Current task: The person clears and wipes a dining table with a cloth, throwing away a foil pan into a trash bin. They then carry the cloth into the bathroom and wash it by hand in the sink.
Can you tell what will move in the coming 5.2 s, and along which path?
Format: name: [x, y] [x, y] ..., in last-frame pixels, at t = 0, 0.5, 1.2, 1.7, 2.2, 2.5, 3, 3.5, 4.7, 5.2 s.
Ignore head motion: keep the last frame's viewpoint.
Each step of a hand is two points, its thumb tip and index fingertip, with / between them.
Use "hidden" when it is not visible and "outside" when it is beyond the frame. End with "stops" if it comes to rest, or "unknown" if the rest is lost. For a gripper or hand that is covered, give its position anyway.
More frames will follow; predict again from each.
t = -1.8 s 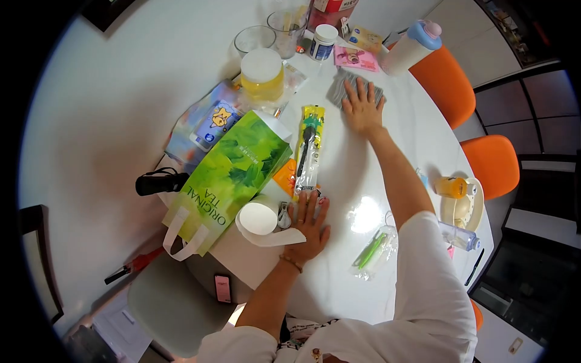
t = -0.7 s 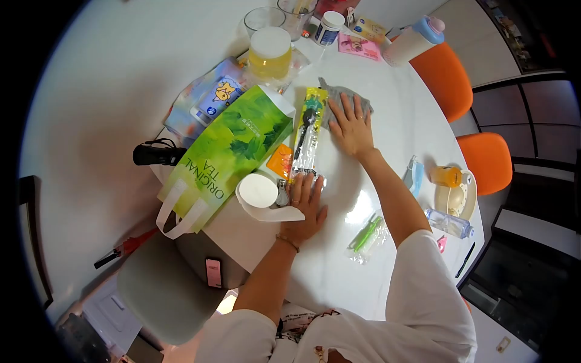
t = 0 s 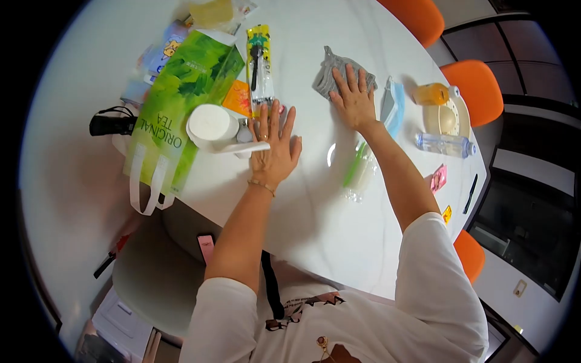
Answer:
gray striped cloth: [341, 75] [336, 112] [342, 124] [342, 124] [342, 124] [342, 124] [342, 124] [342, 124] [359, 226] [360, 216]
green brush in clear plastic wrapper: [360, 170] [360, 170] [360, 170] [360, 170] [360, 170] [360, 170] [359, 165] [348, 203] [332, 218] [356, 247]
blue face mask: [393, 107] [393, 107] [427, 118] [313, 280] [307, 253] hidden hidden hidden hidden hidden
left hand: [297, 140]/[293, 109] [305, 158]/[308, 135] [346, 191]/[333, 178] [281, 240]/[274, 233] [261, 263]/[254, 258] [269, 267]/[263, 261] [297, 258]/[291, 251] [327, 224]/[327, 212] [325, 226]/[331, 213] [350, 250]/[360, 234]
right hand: [330, 93]/[336, 70] [333, 131]/[337, 110] [427, 149]/[435, 141] [336, 297]/[334, 289] [311, 263]/[313, 256] [306, 279]/[306, 269] [358, 185]/[366, 186] [349, 222]/[351, 219] [366, 242]/[373, 222] [364, 228]/[373, 207]

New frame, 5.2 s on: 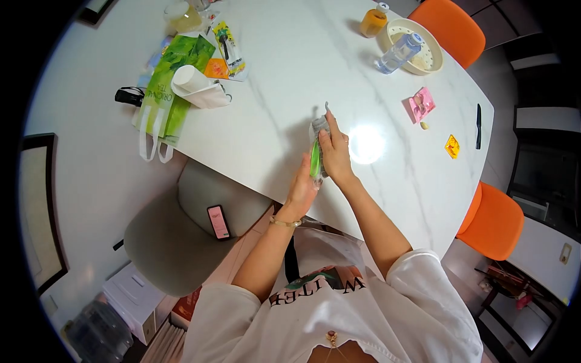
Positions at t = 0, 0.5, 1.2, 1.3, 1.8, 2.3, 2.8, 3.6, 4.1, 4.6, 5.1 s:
gray striped cloth: [320, 130] [357, 179] [419, 210] [429, 227] [367, 196] [382, 202] [352, 195] [384, 182] [361, 220] [354, 221] [455, 212]
green brush in clear plastic wrapper: [316, 156] [329, 145] [374, 171] [380, 176] [337, 130] [339, 135] [379, 133] [356, 184] [357, 156] [374, 156] outside
left hand: [303, 152]/[321, 145] [295, 151]/[319, 131] [268, 198]/[377, 153] [292, 211]/[377, 156] [363, 179]/[328, 140] [372, 190]/[328, 140] [335, 173]/[368, 163] [351, 179]/[376, 173] [328, 171]/[367, 170] [310, 192]/[375, 180] outside
right hand: [321, 135]/[328, 117] [375, 172]/[366, 151] [459, 229]/[447, 183] [460, 257]/[453, 198] [369, 203]/[375, 179] [381, 209]/[384, 194] [365, 212]/[380, 192] [387, 197]/[401, 173] [367, 234]/[370, 228] [355, 243]/[362, 227] [490, 235]/[473, 208]

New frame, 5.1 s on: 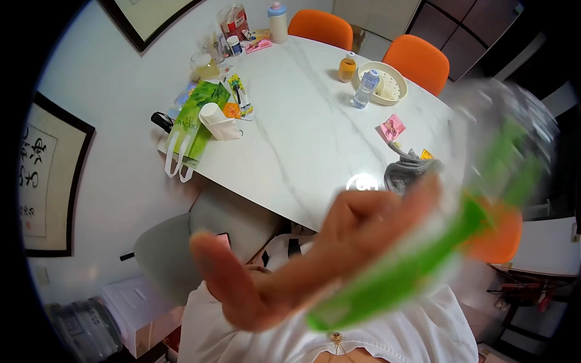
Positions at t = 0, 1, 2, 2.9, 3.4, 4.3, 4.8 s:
gray striped cloth: [407, 172] [385, 174] [361, 176] [306, 138] [372, 213] [430, 229] [317, 208]
green brush in clear plastic wrapper: [449, 231] [324, 143] [297, 154] [266, 164] [299, 166] [317, 198] [259, 216]
left hand: [196, 229]/[384, 179] [291, 142]/[331, 143] [273, 153]/[303, 154] [241, 166]/[267, 162] [273, 164]/[299, 165] [290, 192]/[317, 196] [232, 209]/[259, 213]
right hand: [437, 174]/[415, 159] [419, 162]/[393, 146] [360, 174]/[360, 166] [309, 152]/[307, 135] [372, 228]/[373, 210] [423, 234]/[430, 226] [318, 221]/[315, 209]

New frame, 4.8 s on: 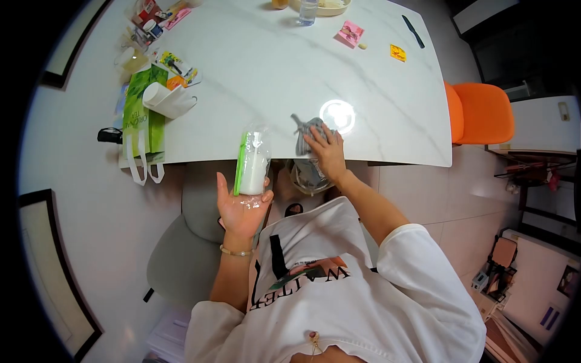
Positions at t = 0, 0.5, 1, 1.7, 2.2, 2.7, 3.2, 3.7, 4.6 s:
gray striped cloth: [310, 134] [340, 140] [390, 177] [485, 150] [513, 154] [523, 187] [537, 212] [544, 206] [544, 219]
green brush in clear plastic wrapper: [252, 164] [265, 169] [313, 156] [466, 128] [499, 145] [522, 169] [535, 204] [544, 204] [543, 222]
left hand: [218, 172]/[251, 161] [231, 171]/[266, 167] [279, 152]/[314, 154] [458, 121]/[465, 129] [500, 141]/[496, 142] [519, 173]/[520, 166] [534, 204]/[534, 200] [543, 203]/[541, 203] [544, 216]/[542, 218]
right hand: [316, 149]/[308, 136] [343, 153]/[340, 141] [400, 177]/[394, 170] [492, 152]/[487, 144] [516, 156]/[516, 152] [524, 189]/[524, 186] [537, 212]/[536, 210] [547, 208]/[546, 208] [545, 223]/[545, 221]

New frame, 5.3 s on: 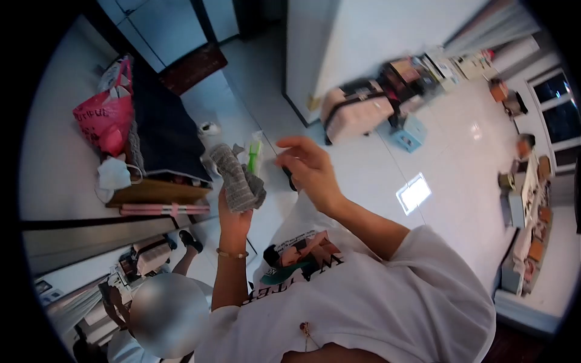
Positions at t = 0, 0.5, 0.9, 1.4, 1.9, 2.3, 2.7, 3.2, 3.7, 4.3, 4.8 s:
gray striped cloth: [236, 179] [175, 50] [159, 26] [149, 13] [147, 8] outside [151, 0] outside outside outside [152, 8]
green brush in clear plastic wrapper: [255, 154] [191, 55] [174, 30] [162, 17] [158, 12] [163, 1] [164, 2] outside outside outside [156, 8]
frosted glass door: [163, 27] [163, 27] [163, 27] [163, 27] [150, 8] [149, 13] [138, 16] [129, 17] [120, 15] [118, 26] [133, 20]
left hand: [234, 180]/[242, 170] [172, 52]/[177, 48] [158, 27]/[161, 25] [147, 13]/[150, 11] [146, 8]/[149, 7] outside [148, 2]/[151, 0] outside outside outside [151, 8]/[152, 7]
right hand: [286, 157]/[278, 144] outside outside outside outside outside outside outside outside [151, 11]/[151, 12] [166, 2]/[166, 2]

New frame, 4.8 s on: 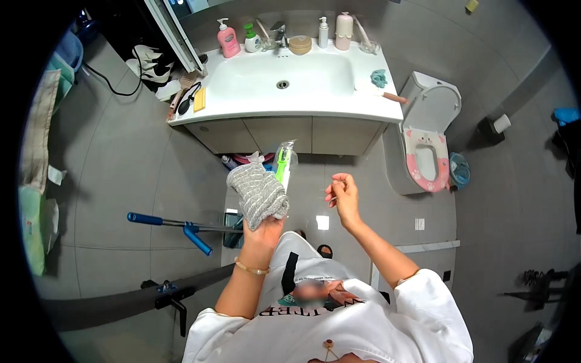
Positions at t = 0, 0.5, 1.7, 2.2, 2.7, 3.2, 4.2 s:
gray striped cloth: [259, 192] [256, 89] [284, 64] [286, 67] [272, 61] [278, 69] [278, 70]
green brush in clear plastic wrapper: [284, 163] [276, 88] [282, 93] [282, 93] [282, 93] [282, 93] hidden
left hand: [254, 194]/[263, 186] [248, 89]/[253, 86] [273, 59]/[275, 61] [278, 57]/[282, 58] [272, 63]/[276, 61] [268, 64]/[271, 66] [276, 69]/[278, 70]
right hand: [335, 183]/[334, 178] [302, 51]/[303, 52] [279, 24]/[279, 27] [296, 59]/[294, 67] [270, 62]/[272, 62] [282, 64]/[284, 66] [279, 63]/[283, 65]

